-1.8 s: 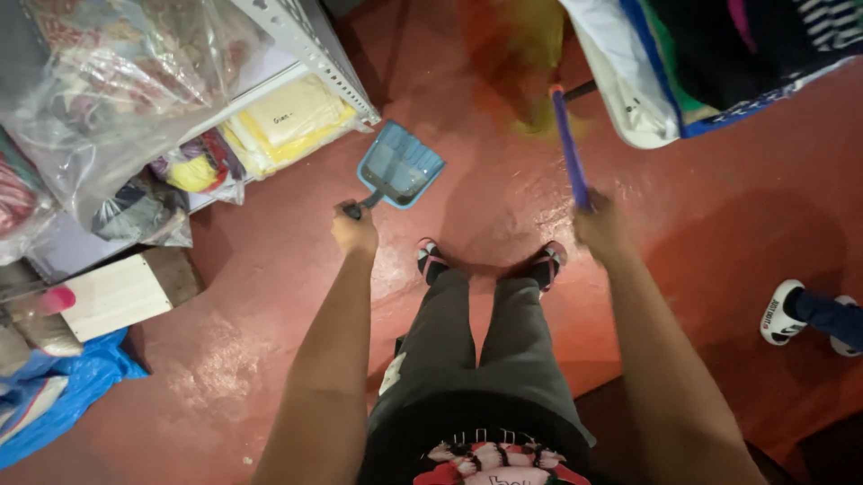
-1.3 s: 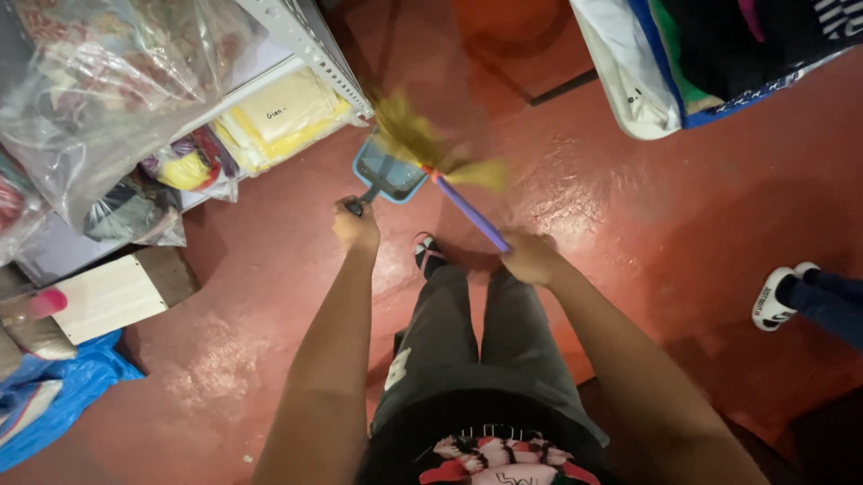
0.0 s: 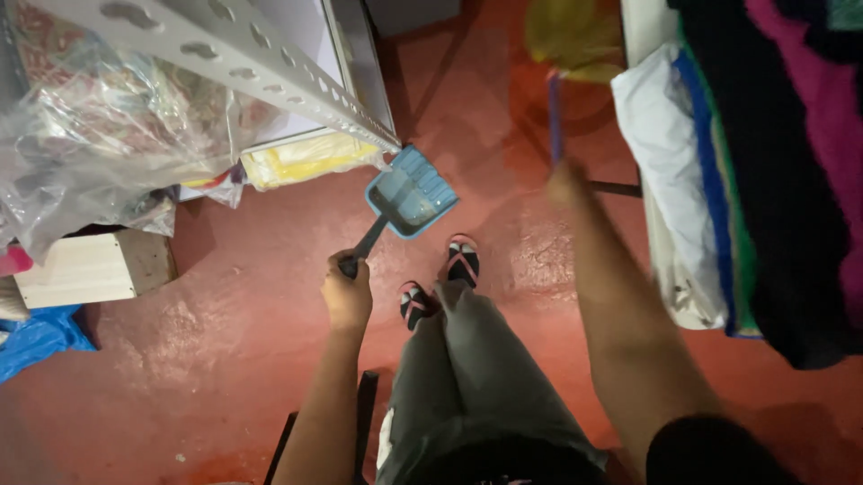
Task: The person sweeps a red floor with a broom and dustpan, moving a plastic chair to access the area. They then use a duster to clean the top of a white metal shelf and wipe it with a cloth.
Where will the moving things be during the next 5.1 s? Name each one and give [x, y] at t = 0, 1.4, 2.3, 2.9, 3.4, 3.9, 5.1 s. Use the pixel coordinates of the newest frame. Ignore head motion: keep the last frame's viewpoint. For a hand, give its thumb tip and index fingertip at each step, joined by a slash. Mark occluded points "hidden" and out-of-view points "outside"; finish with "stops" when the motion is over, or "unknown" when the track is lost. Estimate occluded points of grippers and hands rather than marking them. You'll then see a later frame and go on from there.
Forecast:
grass broom with purple handle: [556, 78] [477, 198] [453, 263] [547, 258] [401, 335] [482, 421] outside
blue dustpan with black handle: [407, 197] [408, 209] [371, 250] [365, 257] [348, 280] [324, 380] outside
left hand: [363, 263]/[352, 256] [366, 257]/[357, 251] [328, 284]/[315, 278] [331, 308]/[313, 299] [318, 330]/[305, 324] outside outside
right hand: [554, 183]/[556, 176] [529, 327]/[520, 287] [480, 358]/[486, 337] [573, 399]/[578, 369] [488, 463]/[497, 425] outside outside

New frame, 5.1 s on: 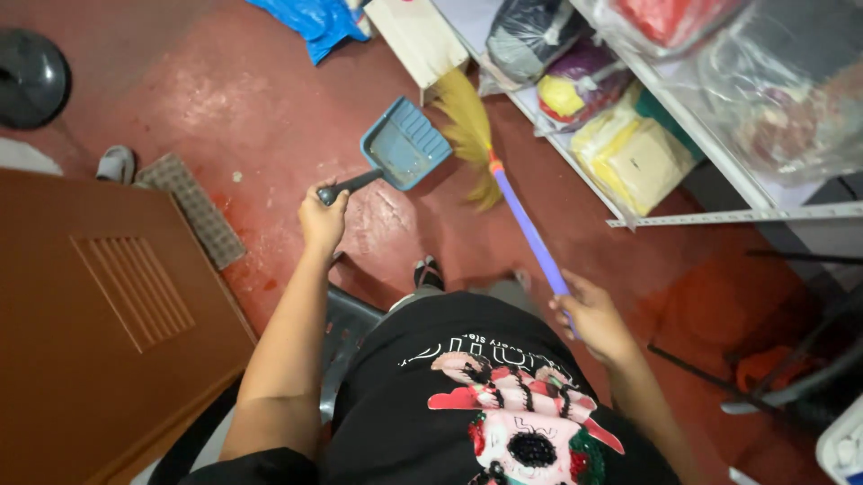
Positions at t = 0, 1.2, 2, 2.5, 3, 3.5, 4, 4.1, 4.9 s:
grass broom with purple handle: [496, 168] outside outside outside outside outside outside outside outside
blue dustpan with black handle: [402, 148] [318, 80] [267, 47] outside outside outside outside stops
left hand: [344, 193]/[330, 184] [294, 121]/[279, 121] [233, 48]/[221, 37] outside outside outside outside outside outside
right hand: [555, 299]/[560, 273] [517, 22]/[503, 15] [330, 15]/[337, 5] outside outside outside outside outside outside

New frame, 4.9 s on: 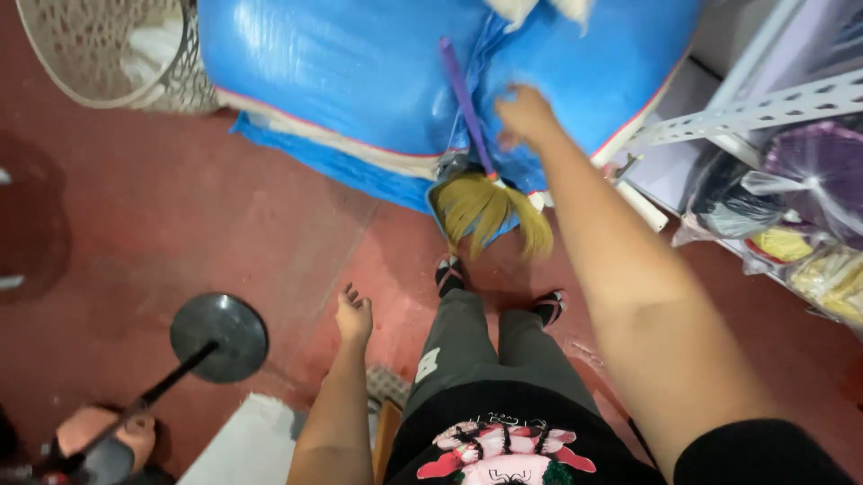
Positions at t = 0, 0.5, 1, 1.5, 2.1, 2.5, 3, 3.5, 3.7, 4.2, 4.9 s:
left hand: [365, 300]/[349, 285] [469, 248]/[465, 255] [751, 283]/[763, 268] outside outside outside outside outside outside outside outside
right hand: [497, 106]/[509, 87] [574, 260]/[575, 243] [683, 363]/[677, 340] outside outside outside outside unknown

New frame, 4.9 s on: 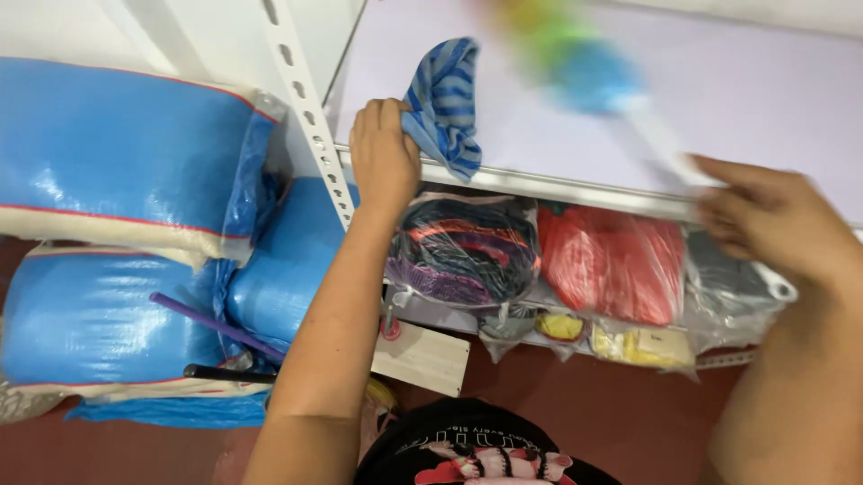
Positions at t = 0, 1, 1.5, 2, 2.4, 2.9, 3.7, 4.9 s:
rainbow duster with white handle: [593, 78] [776, 294] outside outside [553, 406] outside [728, 352] outside
blue striped cloth: [444, 108] [425, 242] [562, 147] [586, 150] [573, 153] [579, 148] [582, 155] [637, 164]
left hand: [401, 140]/[407, 112] [397, 211]/[393, 206] [562, 165]/[558, 134] [603, 168]/[611, 153] [592, 155]/[591, 132] [597, 156]/[596, 142] [604, 175]/[600, 158] [656, 185]/[648, 160]
right hand: [702, 202]/[687, 166] [689, 463]/[715, 422] outside outside outside outside outside outside

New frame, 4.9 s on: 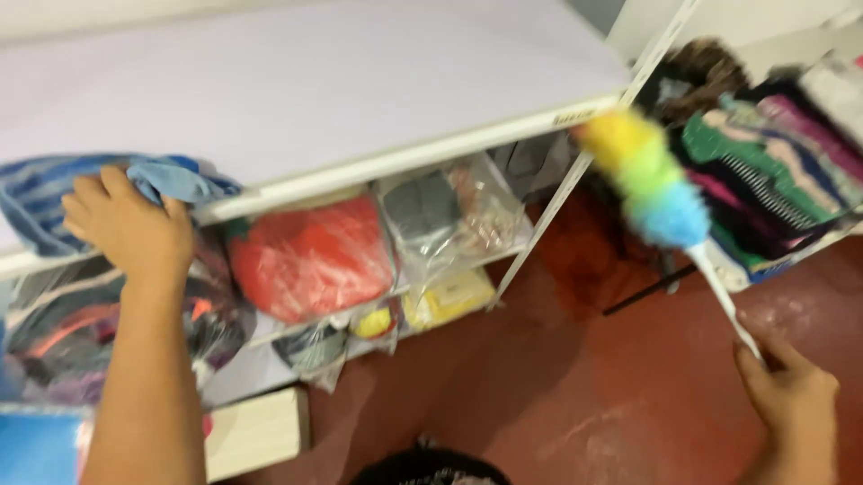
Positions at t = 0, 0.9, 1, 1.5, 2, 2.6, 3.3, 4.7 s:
rainbow duster with white handle: [667, 213] [364, 217] [390, 190] [296, 136] [106, 158] [187, 380] [85, 480] outside
blue striped cloth: [115, 193] [181, 176] [127, 192] [33, 228] outside outside outside outside
left hand: [174, 200]/[131, 183] [220, 202]/[211, 171] [156, 216]/[144, 185] [31, 276]/[35, 237] outside outside outside/[62, 484] [63, 439]/[39, 429]
right hand: [745, 347]/[755, 318] [523, 315]/[499, 283] [550, 283]/[534, 260] [314, 270]/[310, 244] [62, 335]/[53, 300] [231, 454]/[214, 434] outside [175, 463]/[182, 451]

